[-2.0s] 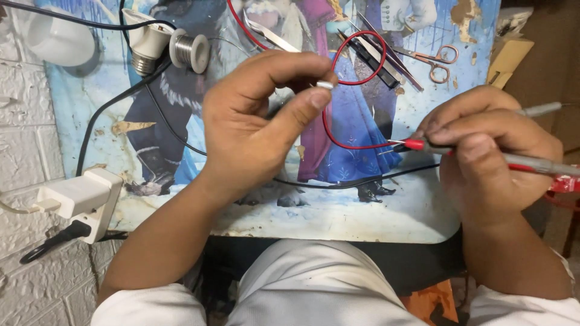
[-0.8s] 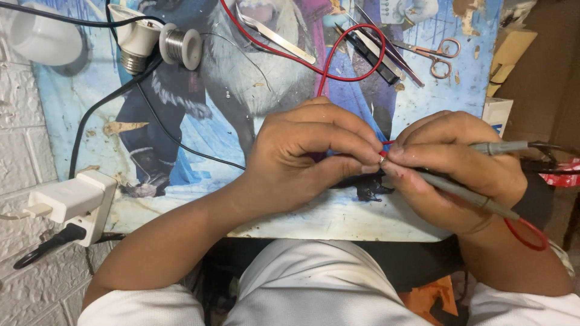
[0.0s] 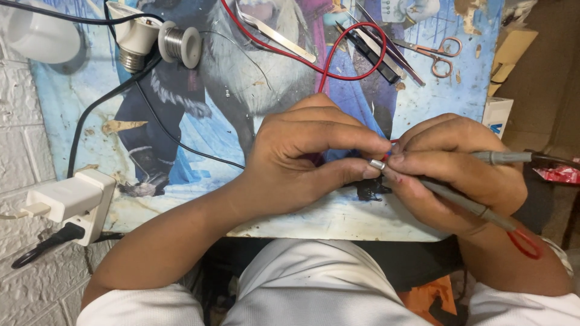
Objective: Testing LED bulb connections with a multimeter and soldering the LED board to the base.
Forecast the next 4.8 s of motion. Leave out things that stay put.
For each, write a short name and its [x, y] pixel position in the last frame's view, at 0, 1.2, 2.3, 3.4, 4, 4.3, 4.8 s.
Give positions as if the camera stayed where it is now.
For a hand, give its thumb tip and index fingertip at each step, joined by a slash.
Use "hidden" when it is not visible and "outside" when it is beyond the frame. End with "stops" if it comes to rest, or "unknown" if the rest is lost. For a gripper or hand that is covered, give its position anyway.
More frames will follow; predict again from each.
red-tipped multimeter probe: [450, 196] [455, 168] [462, 176] [458, 188] [453, 183] [444, 177] [439, 176]
black-lead multimeter probe: [482, 158] [449, 121] [463, 127] [479, 139] [477, 133] [470, 130] [464, 131]
left hand: [377, 169]/[385, 146] [381, 169]/[390, 155] [379, 165]/[387, 148] [379, 169]/[389, 155] [381, 169]/[388, 150] [374, 167]/[377, 160] [374, 168]/[375, 166]
right hand: [396, 172]/[394, 161] [389, 171]/[394, 159] [399, 167]/[393, 158] [391, 181]/[395, 158] [386, 166]/[394, 155] [377, 176]/[388, 153] [374, 177]/[384, 154]

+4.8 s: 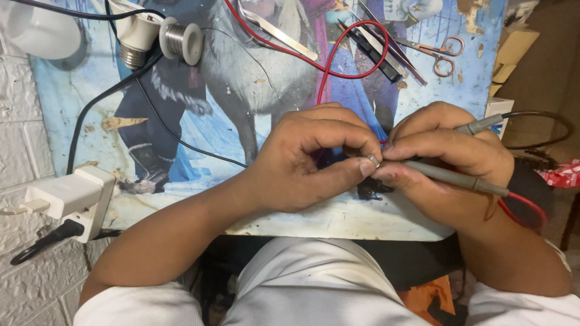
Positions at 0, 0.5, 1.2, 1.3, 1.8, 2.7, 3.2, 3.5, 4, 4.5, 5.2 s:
small silver capacitor: [373, 160] [352, 130] [333, 98] [334, 98] [349, 104] [352, 113] [362, 104] [368, 112] [378, 127] [389, 145] [374, 137]
red-tipped multimeter probe: [441, 174] [438, 158] [406, 100] [407, 97] [392, 101] [386, 50] stops
black-lead multimeter probe: [467, 129] [464, 113] [412, 81] [416, 74] [378, 82] [388, 77] stops
white LED bulb base with board: [137, 32] [137, 32] [137, 32] [137, 32] [137, 32] [137, 32] [137, 32] [140, 30] [148, 117] [356, 133] [345, 149]
left hand: [376, 165]/[377, 164] [355, 133]/[359, 134] [328, 99]/[343, 97] [328, 100]/[344, 98] [345, 113]/[357, 106] [344, 116]/[353, 117] [166, 63]/[151, 57] [154, 57]/[120, 48] [146, 146]/[124, 120] [362, 178]/[379, 105] [362, 186]/[362, 126]
right hand: [375, 175]/[386, 152] [396, 152]/[390, 140] [373, 90]/[405, 34] [374, 86]/[420, 23] [391, 78]/[416, 131] [354, 123]/[354, 96] [359, 106]/[367, 97] [349, 115]/[358, 111] [354, 118]/[351, 109] [399, 150]/[397, 136] [374, 140]/[384, 130]

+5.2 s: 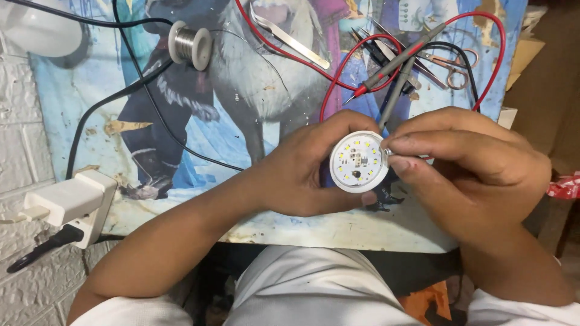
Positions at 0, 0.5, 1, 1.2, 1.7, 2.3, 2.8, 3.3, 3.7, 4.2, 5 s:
small silver capacitor: [388, 152] [398, 150] [416, 142] [403, 149] [396, 157] [393, 160] [393, 163] [392, 164] [392, 169] stops
white LED bulb base with board: [358, 162] [366, 160] [382, 159] [383, 163] [381, 164] [380, 166] stops
left hand: [373, 201]/[376, 140] [374, 199]/[369, 135] [359, 182]/[381, 132] [356, 176]/[385, 136] [351, 167]/[389, 136] [350, 170]/[389, 138] stops
right hand: [388, 154]/[399, 146] [400, 150]/[406, 138] [430, 134]/[419, 128] [424, 137]/[403, 143] [416, 138]/[396, 147] [411, 145]/[394, 148] [406, 153]/[396, 151] [415, 152]/[396, 155] [409, 164]/[396, 159] stops

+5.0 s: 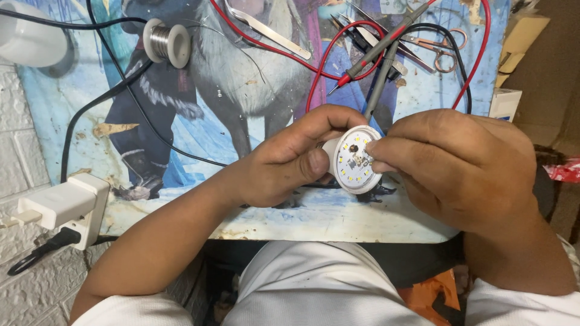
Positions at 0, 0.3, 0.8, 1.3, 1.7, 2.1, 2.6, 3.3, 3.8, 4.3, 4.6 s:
small silver capacitor: [369, 159] [369, 160] [370, 160] [381, 180] [379, 180] [377, 181] [377, 182] [380, 170] [384, 170] [375, 172] [373, 174]
white LED bulb base with board: [356, 158] [356, 159] [357, 159] [350, 180] [349, 178] [349, 179] [349, 179] [351, 168] [351, 163] [355, 169] [356, 170]
left hand: [324, 160]/[367, 130] [326, 160]/[368, 131] [325, 161]/[367, 132] [315, 173]/[367, 147] [314, 169]/[366, 143] [314, 167]/[366, 145] [313, 168]/[367, 145] [311, 161]/[369, 136] [310, 157]/[371, 140] [315, 160]/[372, 136] [315, 163]/[372, 137]
right hand: [385, 152]/[374, 148] [384, 150]/[375, 149] [400, 139]/[378, 150] [402, 158]/[382, 172] [394, 162]/[381, 172] [387, 170]/[379, 172] [389, 170]/[378, 174] [395, 160]/[381, 158] [398, 155]/[380, 159] [385, 165]/[371, 155] [383, 165]/[370, 158]

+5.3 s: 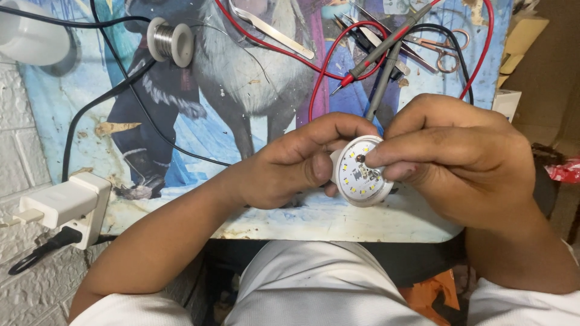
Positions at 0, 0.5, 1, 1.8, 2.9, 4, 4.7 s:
small silver capacitor: [378, 171] [382, 167] [416, 144] [410, 145] [406, 144] [402, 148] [403, 148]
left hand: [325, 165]/[377, 138] [326, 163]/[376, 133] [333, 179]/[370, 143] [326, 170]/[367, 136] [326, 165]/[368, 132] [327, 170]/[366, 133] [327, 171]/[367, 136]
right hand: [385, 166]/[373, 156] [387, 163]/[372, 151] [427, 141]/[412, 131] [420, 140]/[408, 131] [411, 141]/[405, 127] [410, 143]/[399, 137] [409, 144]/[399, 138]

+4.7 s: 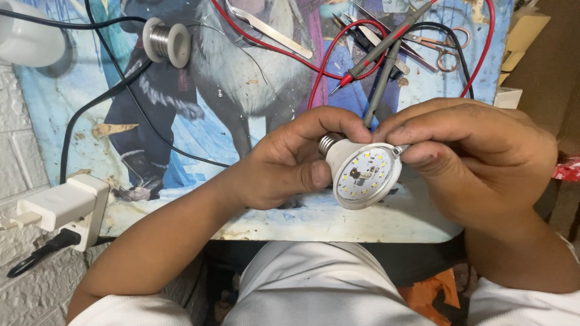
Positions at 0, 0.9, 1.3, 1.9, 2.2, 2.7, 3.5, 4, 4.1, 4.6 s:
small silver capacitor: [401, 149] [400, 149] [399, 148] [397, 145] [396, 147] [397, 150] [365, 197] [378, 204] [380, 203] [369, 191]
white LED bulb base with board: [362, 172] [362, 173] [361, 171] [358, 163] [353, 159] [355, 165] [349, 135] [351, 137] [351, 138] [347, 131]
left hand: [324, 174]/[364, 138] [325, 177]/[356, 142] [320, 173]/[357, 140] [317, 163]/[360, 132] [312, 150]/[362, 128] [315, 152]/[357, 132] [313, 145]/[328, 108] [313, 147]/[335, 110] [314, 149]/[334, 109] [315, 144]/[323, 105]
right hand: [407, 145]/[397, 139] [407, 147]/[397, 136] [406, 148]/[392, 136] [403, 150]/[396, 131] [400, 151]/[395, 134] [400, 148]/[396, 140] [380, 186]/[374, 182] [393, 178]/[389, 185] [386, 181]/[389, 186] [384, 176]/[375, 180]

